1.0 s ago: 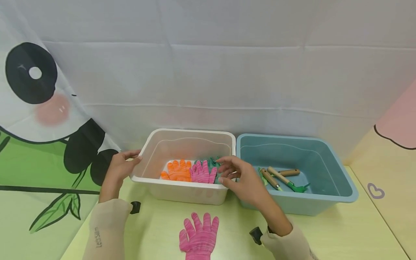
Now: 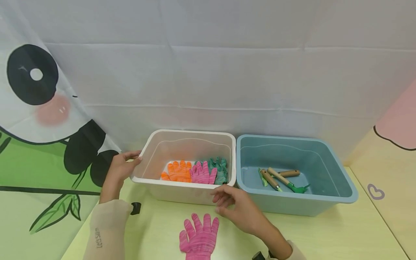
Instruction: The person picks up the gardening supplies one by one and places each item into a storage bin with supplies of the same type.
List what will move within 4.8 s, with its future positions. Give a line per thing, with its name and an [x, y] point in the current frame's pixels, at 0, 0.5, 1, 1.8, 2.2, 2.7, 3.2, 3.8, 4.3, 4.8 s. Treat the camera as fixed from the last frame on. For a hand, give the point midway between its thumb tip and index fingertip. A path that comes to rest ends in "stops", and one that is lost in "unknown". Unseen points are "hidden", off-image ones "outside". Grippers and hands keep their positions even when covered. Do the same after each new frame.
right hand: [207, 200] [207, 207] [206, 215] [207, 216] [207, 216] [206, 218] [205, 221] [205, 223] [208, 222] [208, 224]

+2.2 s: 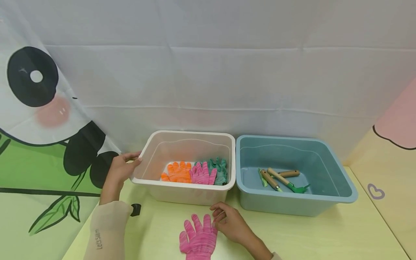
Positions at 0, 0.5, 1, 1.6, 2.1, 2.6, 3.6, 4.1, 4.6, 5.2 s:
pink knit glove: [200, 240] [200, 240] [200, 240] [200, 240] [200, 240] [201, 240] [200, 241] [206, 237] [207, 232] [206, 231]
right hand: [206, 217] [206, 219] [205, 221] [205, 224] [208, 223] [208, 225] [203, 222] [202, 218] [200, 216] [199, 214]

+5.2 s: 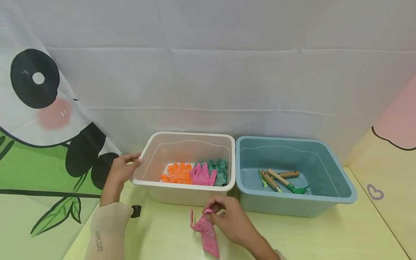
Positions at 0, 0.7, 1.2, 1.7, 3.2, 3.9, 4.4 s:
pink knit glove: [206, 230] [206, 223] [206, 219] [205, 216] [203, 201] [206, 183] [208, 173]
right hand: [198, 213] [199, 204] [199, 199] [199, 195] [198, 177] [199, 163] [202, 152]

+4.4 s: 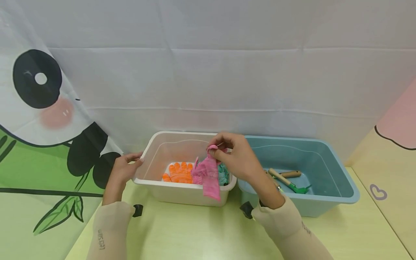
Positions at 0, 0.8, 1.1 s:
pink knit glove: [209, 173] [209, 155] [208, 152]
right hand: [203, 151] [204, 134] [203, 131]

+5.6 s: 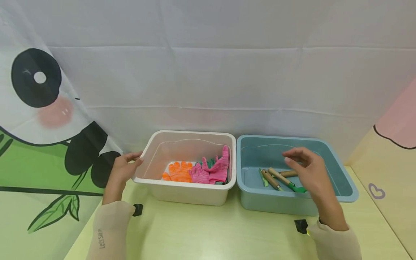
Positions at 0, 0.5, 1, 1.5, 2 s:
right hand: [279, 156] [290, 161] [301, 166] [309, 169] [316, 172]

